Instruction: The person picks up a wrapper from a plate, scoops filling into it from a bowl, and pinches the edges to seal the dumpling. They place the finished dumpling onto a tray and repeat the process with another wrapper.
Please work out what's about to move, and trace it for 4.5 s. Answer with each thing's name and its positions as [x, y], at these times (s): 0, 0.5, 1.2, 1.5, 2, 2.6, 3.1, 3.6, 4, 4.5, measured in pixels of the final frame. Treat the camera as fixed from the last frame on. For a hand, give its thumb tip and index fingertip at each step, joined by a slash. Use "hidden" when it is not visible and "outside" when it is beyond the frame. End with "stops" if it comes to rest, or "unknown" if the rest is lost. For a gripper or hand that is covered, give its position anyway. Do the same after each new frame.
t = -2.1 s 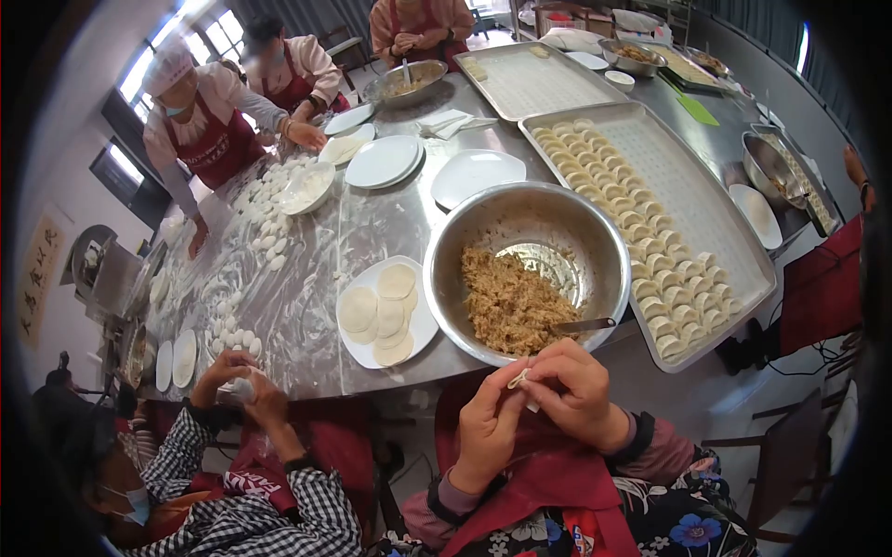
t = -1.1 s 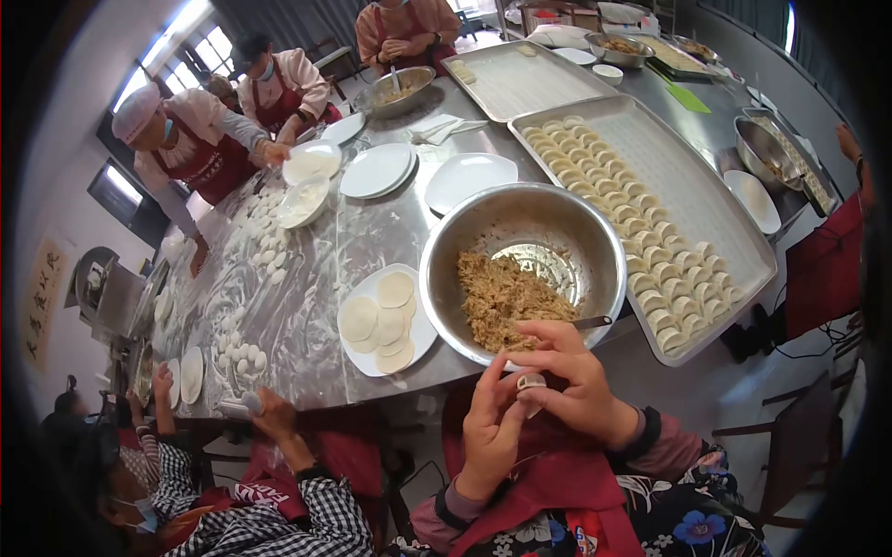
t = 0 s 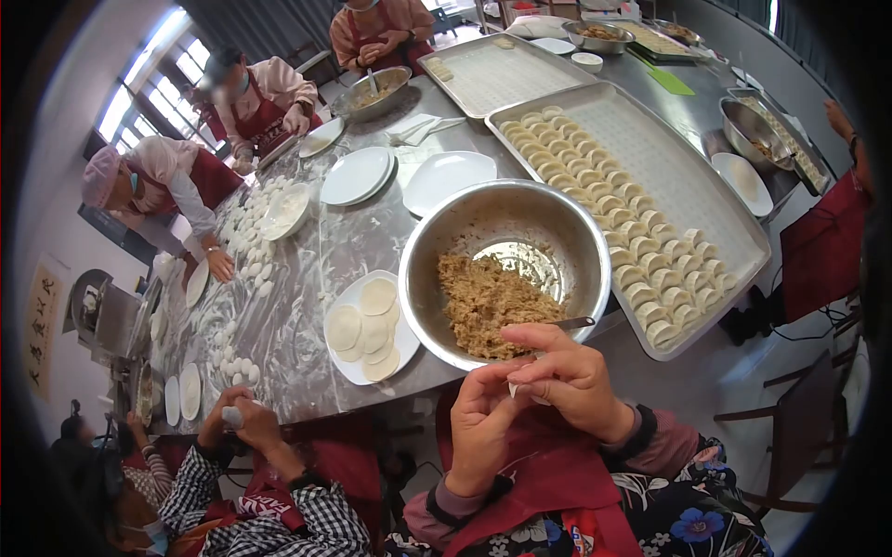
crescent dumpling: [516, 387] [522, 377] [545, 365] [539, 377] [536, 381] [532, 401] [547, 394] [560, 387] [581, 383] [625, 357]
left hand: [524, 393]/[514, 367] [523, 396]/[511, 351] [493, 382]/[527, 338] [490, 382]/[530, 343] [481, 374]/[531, 346] [502, 369]/[553, 354] [518, 368]/[565, 366] [534, 365]/[573, 354] [546, 367]/[584, 343] [575, 339]/[606, 306]
right hand: [526, 389]/[514, 377] [526, 374]/[518, 356] [547, 363]/[540, 327] [551, 362]/[540, 348] [541, 374]/[527, 364] [540, 392]/[531, 388] [545, 412]/[541, 404] [569, 392]/[559, 391] [588, 384]/[578, 363] [623, 358]/[613, 325]

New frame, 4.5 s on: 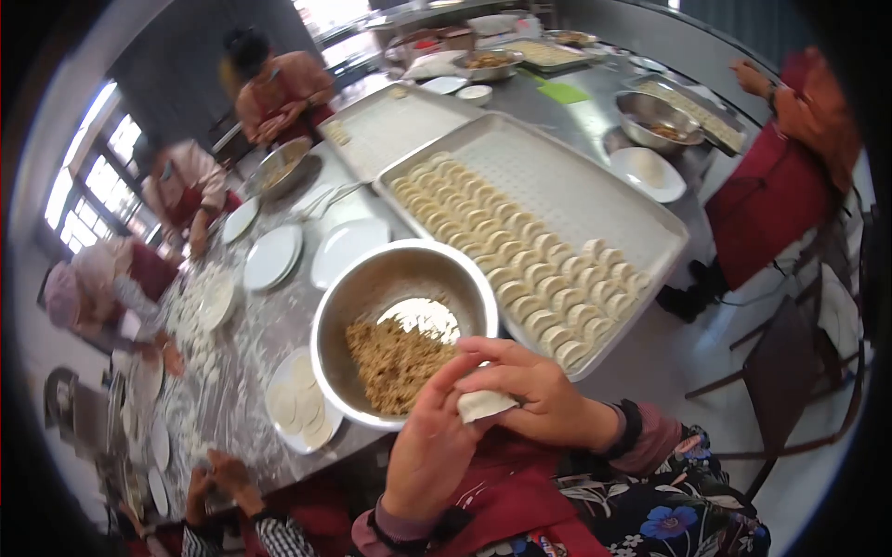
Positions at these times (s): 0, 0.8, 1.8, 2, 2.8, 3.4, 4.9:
crescent dumpling: [485, 405] [579, 233] stops
left hand: [412, 403]/[464, 360] [296, 422]/[308, 395] [301, 424]/[312, 402] [301, 425]/[309, 404] [304, 427]/[305, 410] [302, 433]/[300, 417] [317, 424]/[302, 407]
right hand: [491, 403]/[466, 379] [581, 236]/[575, 231] [587, 235]/[581, 228] [596, 225]/[588, 216] [598, 240]/[597, 237] [596, 239]/[595, 239] [556, 363]/[561, 354]

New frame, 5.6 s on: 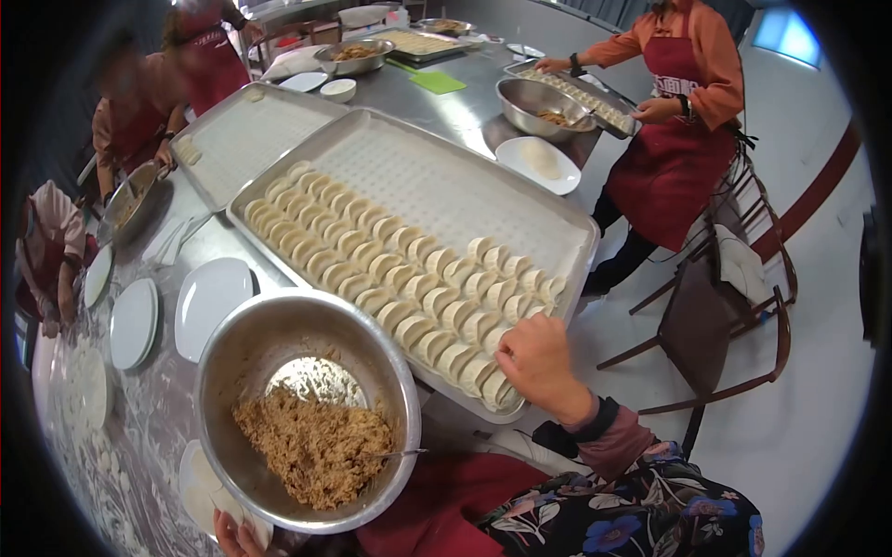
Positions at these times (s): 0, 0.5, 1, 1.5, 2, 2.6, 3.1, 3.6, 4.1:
left hand: [238, 526]/[222, 513] [235, 538]/[218, 526] [237, 545]/[214, 531] [233, 537]/[213, 527] [245, 542]/[224, 537] [243, 534]/[226, 529] [246, 535]/[237, 527] stops
right hand: [500, 355]/[507, 353] [502, 355]/[510, 357] [488, 390]/[502, 388] [475, 343]/[476, 332] [460, 274]/[452, 272] [452, 269]/[450, 274] [453, 273]/[451, 275] stops

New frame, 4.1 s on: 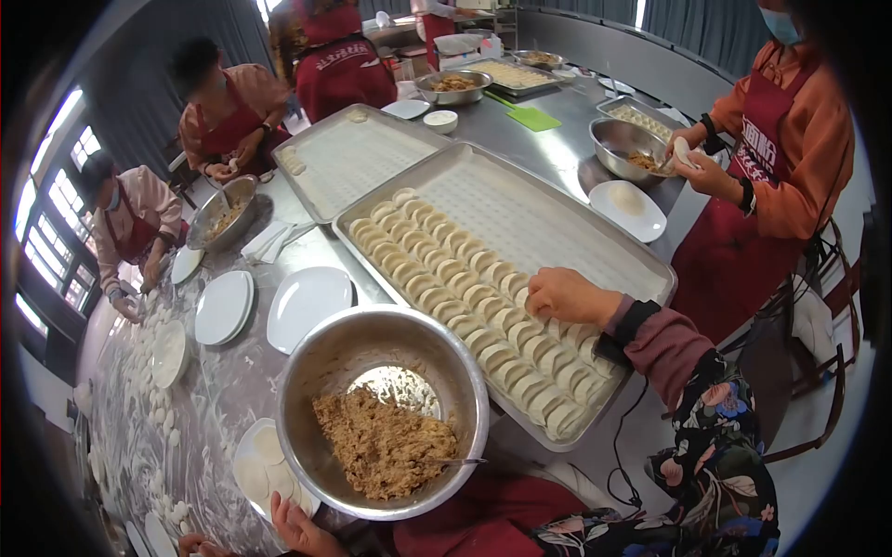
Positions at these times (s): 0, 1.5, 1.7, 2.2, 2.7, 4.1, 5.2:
round dumpling wrapper: hidden [261, 454] [275, 450] [285, 444] [285, 446] [270, 490] hidden
left hand: [295, 507]/[288, 498] [259, 461]/[242, 447] [272, 442]/[259, 432] [276, 439]/[268, 432] [276, 443]/[271, 440] [263, 502]/[253, 484] [245, 501]/[228, 495]
right hand: [542, 312]/[538, 314] [480, 462]/[469, 446] [484, 463]/[473, 450] [481, 475]/[471, 464] [482, 476]/[472, 465] [498, 483]/[491, 469] [531, 453]/[525, 447]

